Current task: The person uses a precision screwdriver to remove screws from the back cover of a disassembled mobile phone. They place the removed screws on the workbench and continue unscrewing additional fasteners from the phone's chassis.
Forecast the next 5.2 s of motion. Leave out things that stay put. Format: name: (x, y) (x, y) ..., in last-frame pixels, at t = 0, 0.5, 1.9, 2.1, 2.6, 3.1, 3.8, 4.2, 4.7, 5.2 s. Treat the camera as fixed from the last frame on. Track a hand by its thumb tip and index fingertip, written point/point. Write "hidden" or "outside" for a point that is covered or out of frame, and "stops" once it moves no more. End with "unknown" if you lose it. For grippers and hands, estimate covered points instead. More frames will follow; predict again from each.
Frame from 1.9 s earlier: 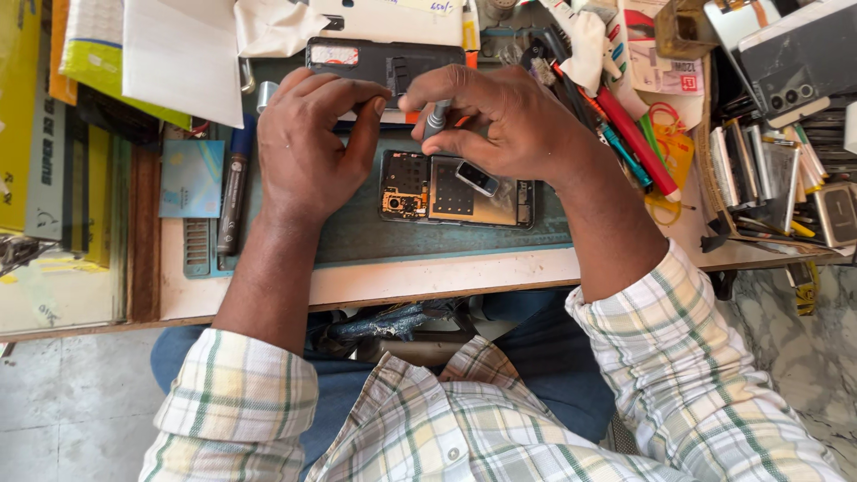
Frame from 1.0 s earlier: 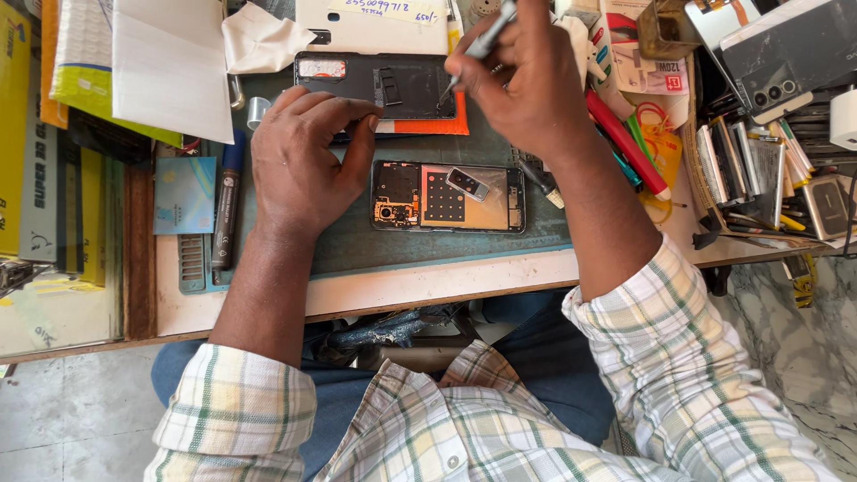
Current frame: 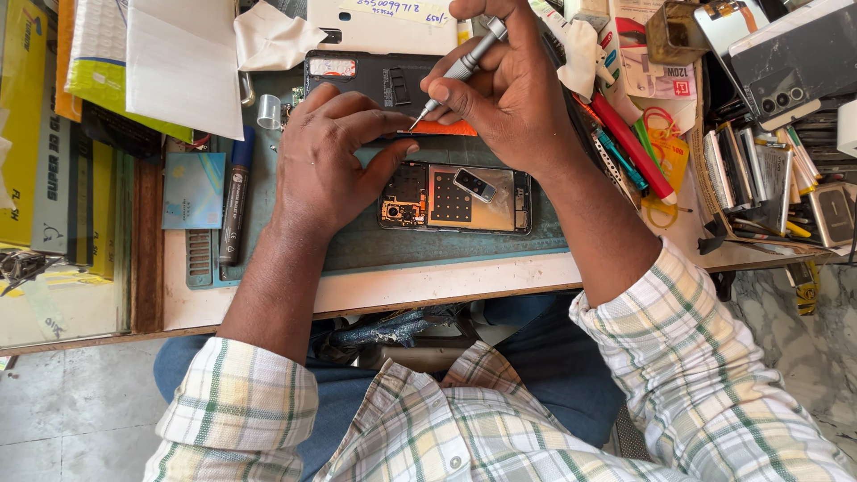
silver precision screwdriver: (462, 70) (461, 72) (460, 75) (458, 75) (453, 75) (421, 101) (384, 123) (378, 132) (377, 131) (377, 144)
left hand: (410, 148)/(402, 121) (406, 140)/(399, 128) (397, 147)/(394, 138) (397, 147)/(394, 138) (389, 145)/(384, 138) (322, 90)/(317, 95) stops
right hand: (437, 88)/(465, 24) (435, 91)/(462, 27) (434, 96)/(463, 26) (432, 96)/(459, 23) (428, 96)/(459, 31) (397, 126)/(418, 60) (371, 158)/(367, 86) (370, 155)/(352, 99) (369, 159)/(353, 90) (370, 166)/(348, 114)

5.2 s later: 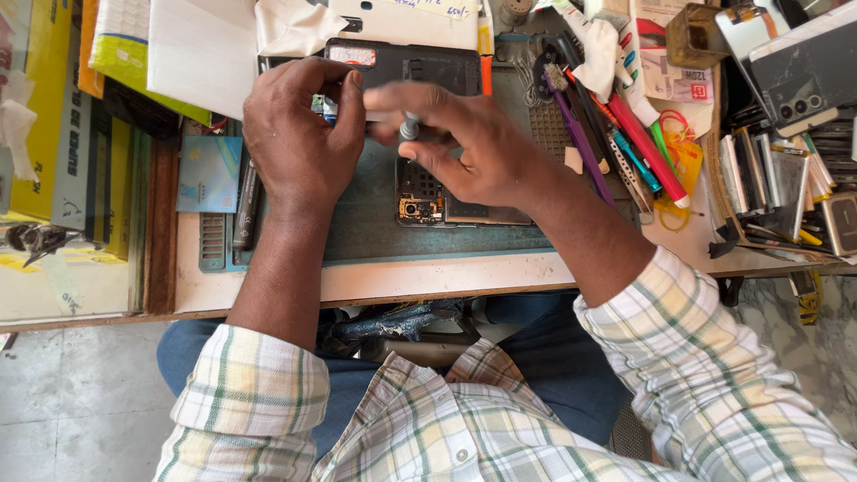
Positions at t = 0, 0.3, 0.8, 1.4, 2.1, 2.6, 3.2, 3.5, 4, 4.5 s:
silver precision screwdriver: (408, 129) (410, 131) (461, 77) (473, 63) (465, 65) (472, 61) (474, 61) (475, 62) (471, 65) (464, 73)
left hand: (354, 72)/(349, 81) (355, 75)/(351, 83) (390, 92)/(390, 93) (408, 123)/(405, 118) (402, 125)/(402, 121) (410, 124)/(405, 120) (408, 114)/(403, 114) (407, 116)/(400, 114) (411, 123)/(407, 118) (417, 129)/(415, 119)
right hand: (399, 150)/(383, 96) (391, 159)/(381, 109) (435, 102)/(462, 28) (458, 80)/(496, 17) (464, 79)/outside (470, 76)/outside (465, 85)/outside (458, 86)/(494, 22) (450, 87)/(484, 15) (442, 98)/(473, 8)

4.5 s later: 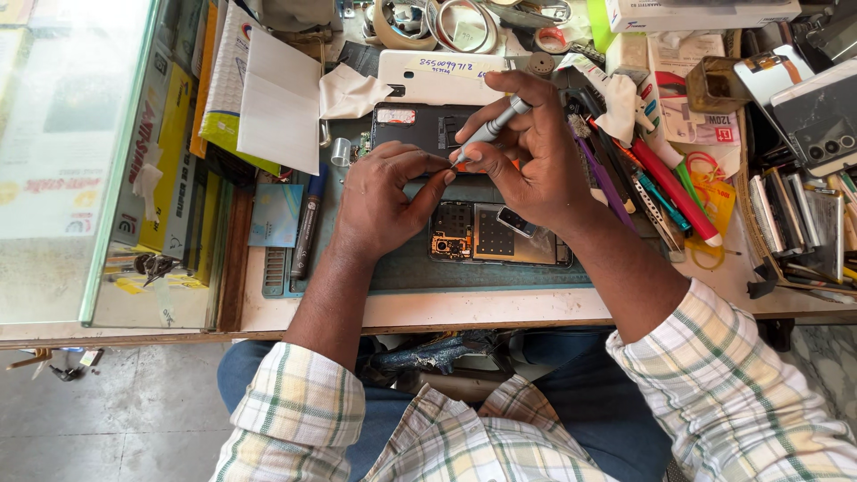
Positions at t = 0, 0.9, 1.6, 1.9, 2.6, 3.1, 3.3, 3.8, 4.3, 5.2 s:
silver precision screwdriver: (487, 131) (445, 210) (441, 223) (448, 192) (496, 128) (493, 130) (491, 135) (489, 140) (450, 202) (440, 215)
left hand: (449, 176)/(447, 168) (410, 130)/(405, 134) (411, 134)/(407, 140) (419, 142)/(417, 144) (456, 196)/(452, 185) (451, 191)/(453, 177) (451, 190)/(454, 176) (448, 190)/(457, 161) (422, 165)/(424, 144) (422, 156)/(423, 142)
right hand: (469, 151)/(494, 81) (436, 240)/(421, 181) (433, 258)/(417, 207) (436, 222)/(433, 160) (474, 141)/(509, 80) (473, 149)/(506, 81) (470, 152)/(502, 89) (472, 157)/(498, 98) (438, 228)/(425, 167) (429, 241)/(408, 184)

